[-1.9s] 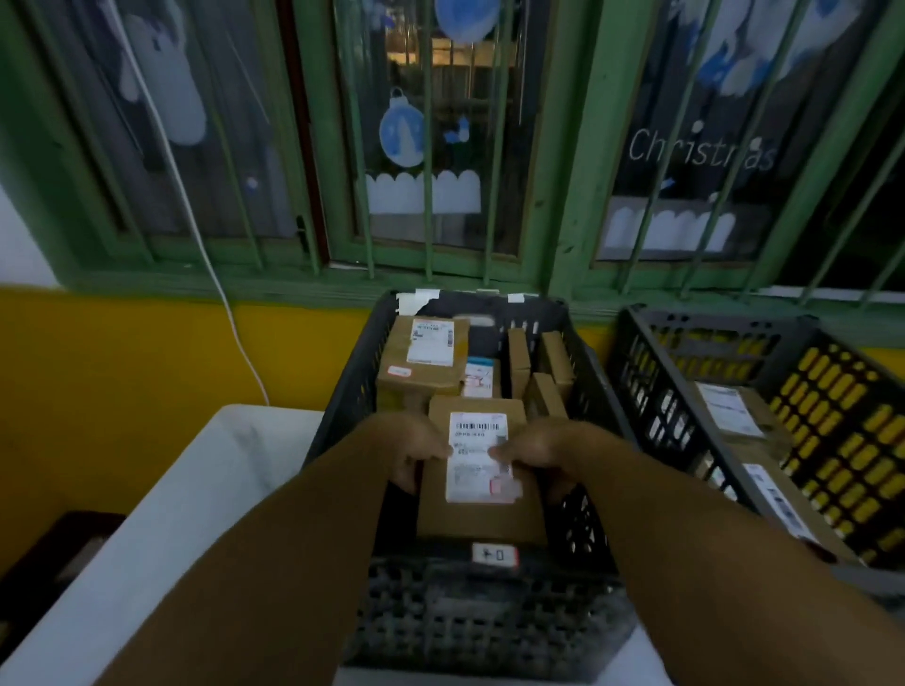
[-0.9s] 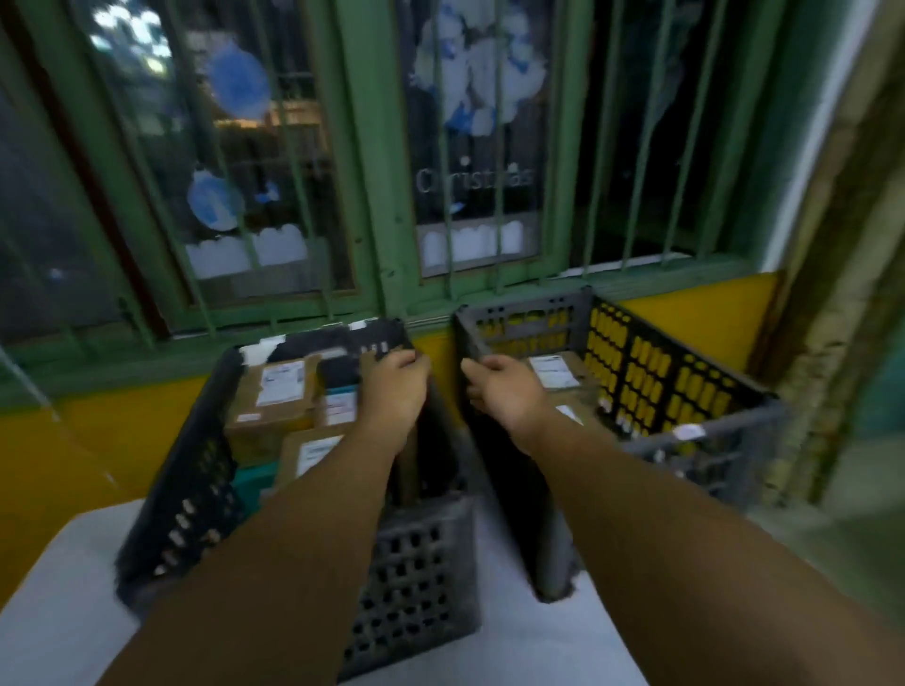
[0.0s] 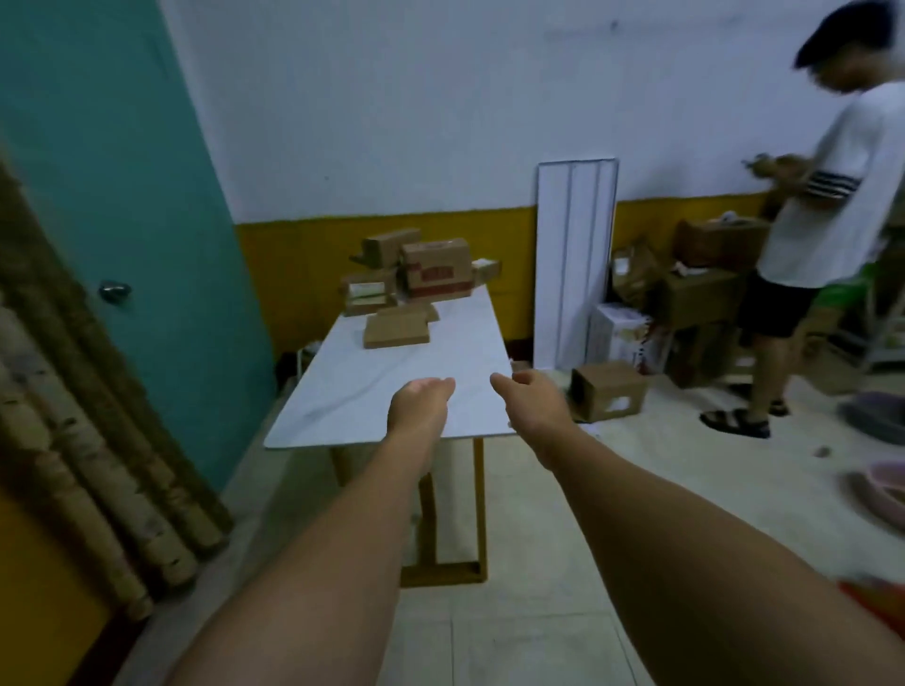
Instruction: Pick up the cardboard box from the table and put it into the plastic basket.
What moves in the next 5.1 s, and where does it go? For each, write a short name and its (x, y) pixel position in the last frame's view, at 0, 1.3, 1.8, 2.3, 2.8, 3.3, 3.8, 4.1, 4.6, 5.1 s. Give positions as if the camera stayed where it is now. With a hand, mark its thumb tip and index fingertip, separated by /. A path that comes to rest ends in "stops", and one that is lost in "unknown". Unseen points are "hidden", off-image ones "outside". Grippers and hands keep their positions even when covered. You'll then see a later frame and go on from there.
flat cardboard box with red mark mid-label: (396, 331) (396, 331) (396, 331) (398, 334) (402, 315) (418, 295) (417, 290) (432, 297) (400, 268) (413, 298)
left hand: (446, 375)/(444, 380) (462, 271)/(463, 276) unknown
right hand: (490, 369)/(504, 374) (479, 263)/(481, 268) unknown

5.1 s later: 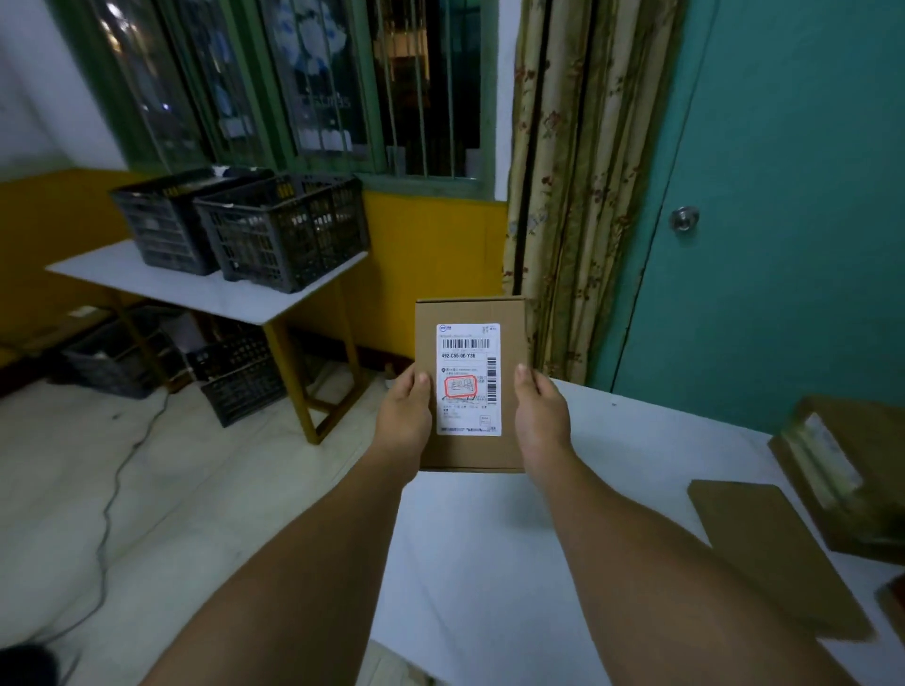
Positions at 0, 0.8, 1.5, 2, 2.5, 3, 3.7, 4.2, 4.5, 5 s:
flat cardboard box with red mark mid-label: (471, 385) (82, 349) (57, 236) (45, 173) (118, 141) (135, 152) (141, 156) (174, 178) (185, 181) (202, 185)
left hand: (420, 367)/(436, 363) (42, 358)/(58, 351) (39, 225)/(34, 229) (31, 160)/(35, 167) (124, 130)/(138, 139) (162, 139)/(171, 154) (163, 142)/(174, 158) (196, 169)/(203, 181) unknown
right hand: (523, 365)/(511, 366) (108, 321)/(112, 333) (88, 210)/(66, 227) (67, 156)/(50, 168) (146, 128)/(137, 141) (167, 136)/(171, 151) (177, 147)/(181, 158) (199, 177)/(205, 184) unknown

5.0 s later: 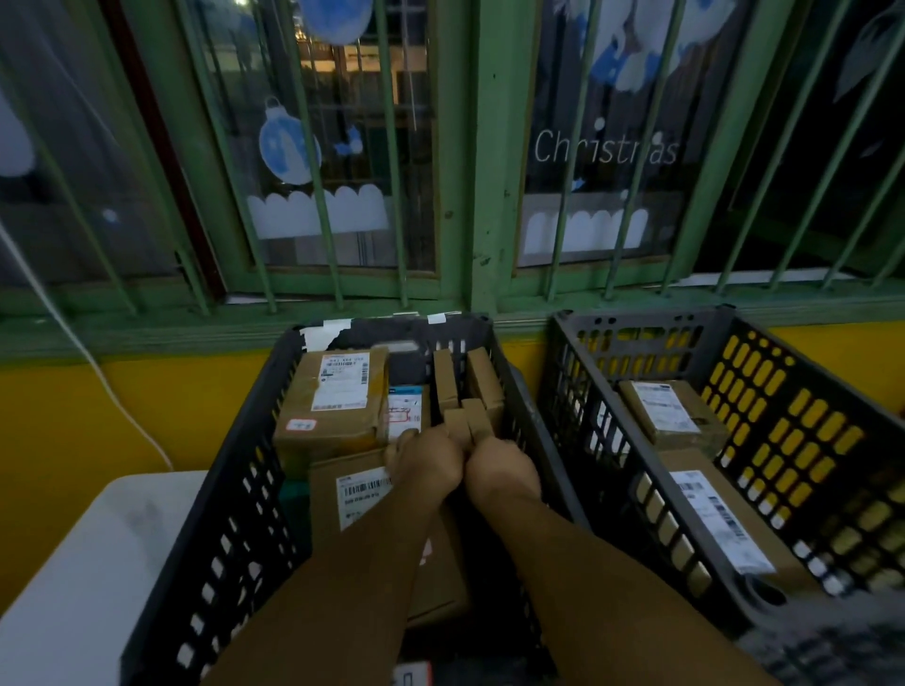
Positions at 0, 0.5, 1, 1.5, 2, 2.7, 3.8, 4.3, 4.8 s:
flat cardboard box with red mark mid-label: (458, 429) (465, 437) (457, 449) (443, 460) (475, 552) hidden hidden hidden hidden
left hand: (449, 433)/(450, 445) (462, 445)/(461, 435) (468, 474)/(459, 441) (461, 460)/(463, 467) outside/(892, 445) unknown
right hand: (486, 452)/(479, 454) (487, 479)/(488, 472) (487, 482)/(507, 462) (474, 473)/(479, 478) outside unknown

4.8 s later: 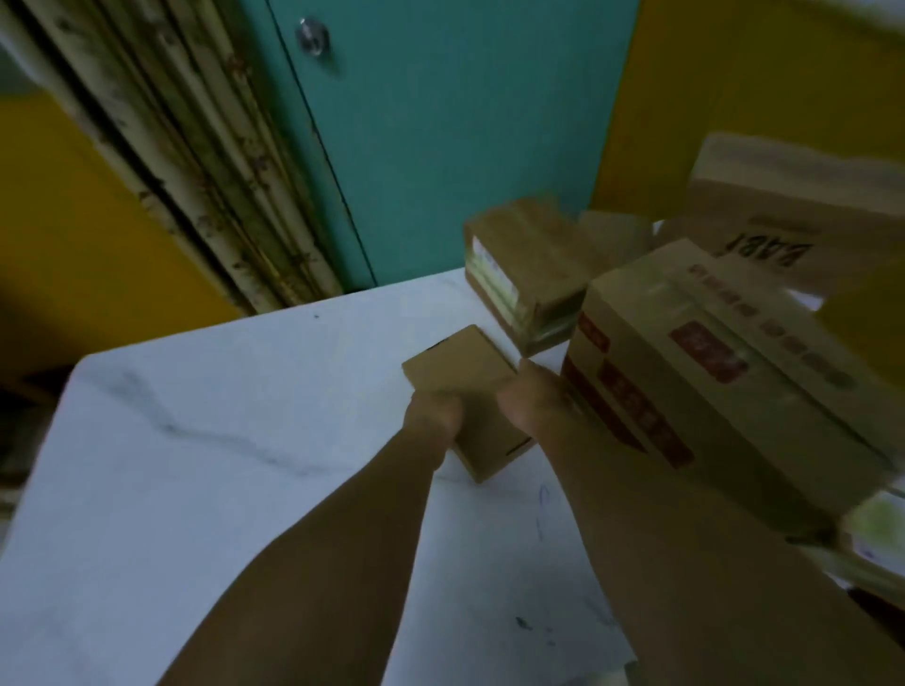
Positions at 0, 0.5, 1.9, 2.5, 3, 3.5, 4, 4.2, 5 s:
flat cardboard box with red corner sticker: (472, 399) (449, 384) (278, 354) (293, 426) (225, 312) (216, 344) outside outside outside
left hand: (448, 393)/(440, 399) (435, 365)/(460, 391) (115, 391)/(115, 346) (244, 415)/(255, 345) (131, 376)/(156, 354) (53, 411)/(63, 371) outside outside outside
right hand: (509, 383)/(518, 372) (463, 347)/(456, 369) (345, 310)/(356, 276) (269, 411)/(260, 335) (300, 322)/(311, 280) (283, 322)/(294, 291) outside outside outside

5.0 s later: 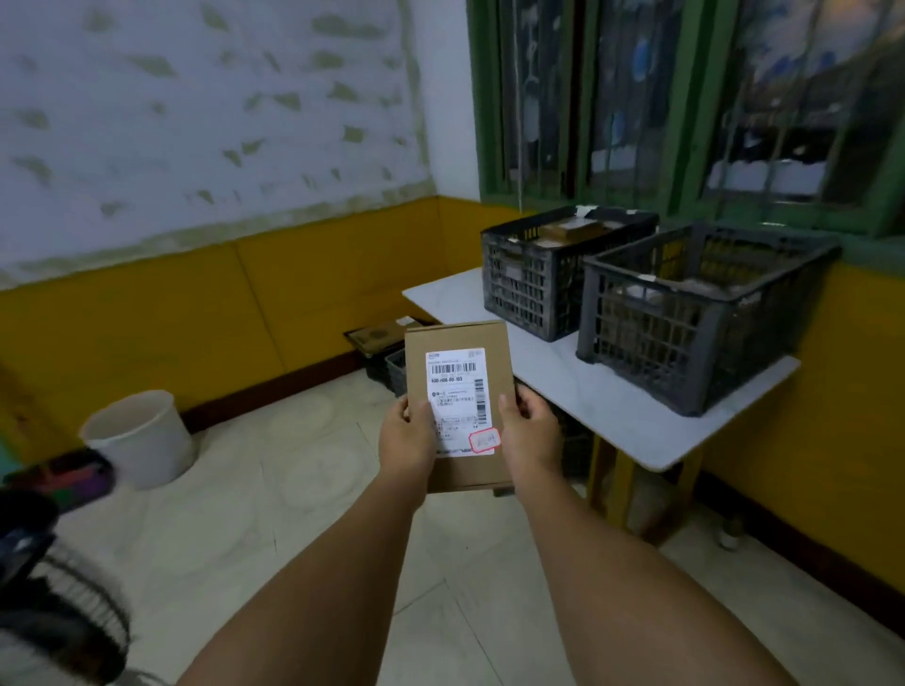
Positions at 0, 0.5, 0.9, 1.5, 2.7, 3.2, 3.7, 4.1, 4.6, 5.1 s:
flat cardboard box with red corner sticker: (461, 406) (431, 293) (480, 211) (545, 186) (529, 207) (542, 238) (542, 241) (528, 228) hidden hidden
left hand: (419, 396)/(419, 394) (408, 287)/(409, 288) (468, 210)/(469, 211) (547, 189)/(546, 189) (562, 194)/(567, 211) (559, 238)/(564, 246) (558, 234)/(561, 238) (605, 192)/(618, 197) (740, 415)/(794, 434) unknown
right hand: (507, 392)/(506, 383) (447, 287)/(451, 284) (498, 211)/(507, 209) (569, 194)/(576, 195) (563, 198)/(553, 208) (561, 243)/(560, 250) (568, 246)/(572, 253) (621, 202)/(635, 209) (756, 458)/(807, 530) unknown

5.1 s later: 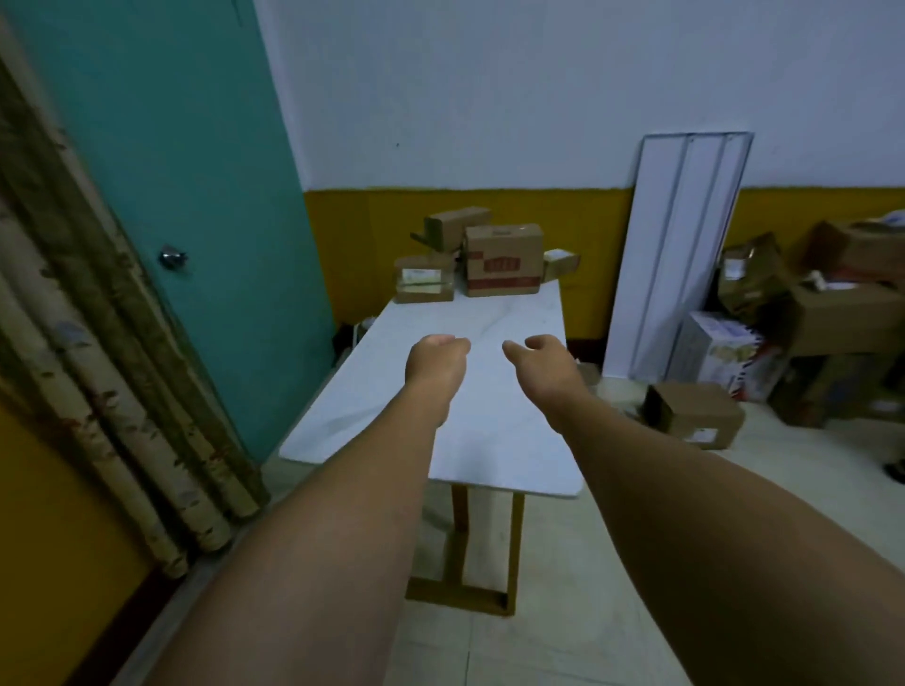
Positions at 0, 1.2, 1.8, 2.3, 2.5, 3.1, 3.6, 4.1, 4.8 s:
small cardboard box with yellow tape: (560, 263) (560, 263) (561, 255) (555, 271) (560, 266) (543, 196) (497, 232) (480, 230) (474, 223)
left hand: (461, 337)/(453, 335) (556, 228)/(557, 232) (563, 230)/(558, 234) (558, 245)/(553, 252) (561, 236)/(559, 243) (561, 187)/(552, 187) (532, 217)/(505, 221) (536, 219)/(497, 233) (530, 214)/(496, 223)
right hand: (509, 337)/(527, 336) (574, 228)/(574, 235) (572, 237)/(574, 248) (564, 252)/(568, 262) (567, 235)/(567, 240) (560, 169)/(551, 168) (522, 187)/(510, 199) (510, 193)/(496, 200) (496, 183)/(483, 195)

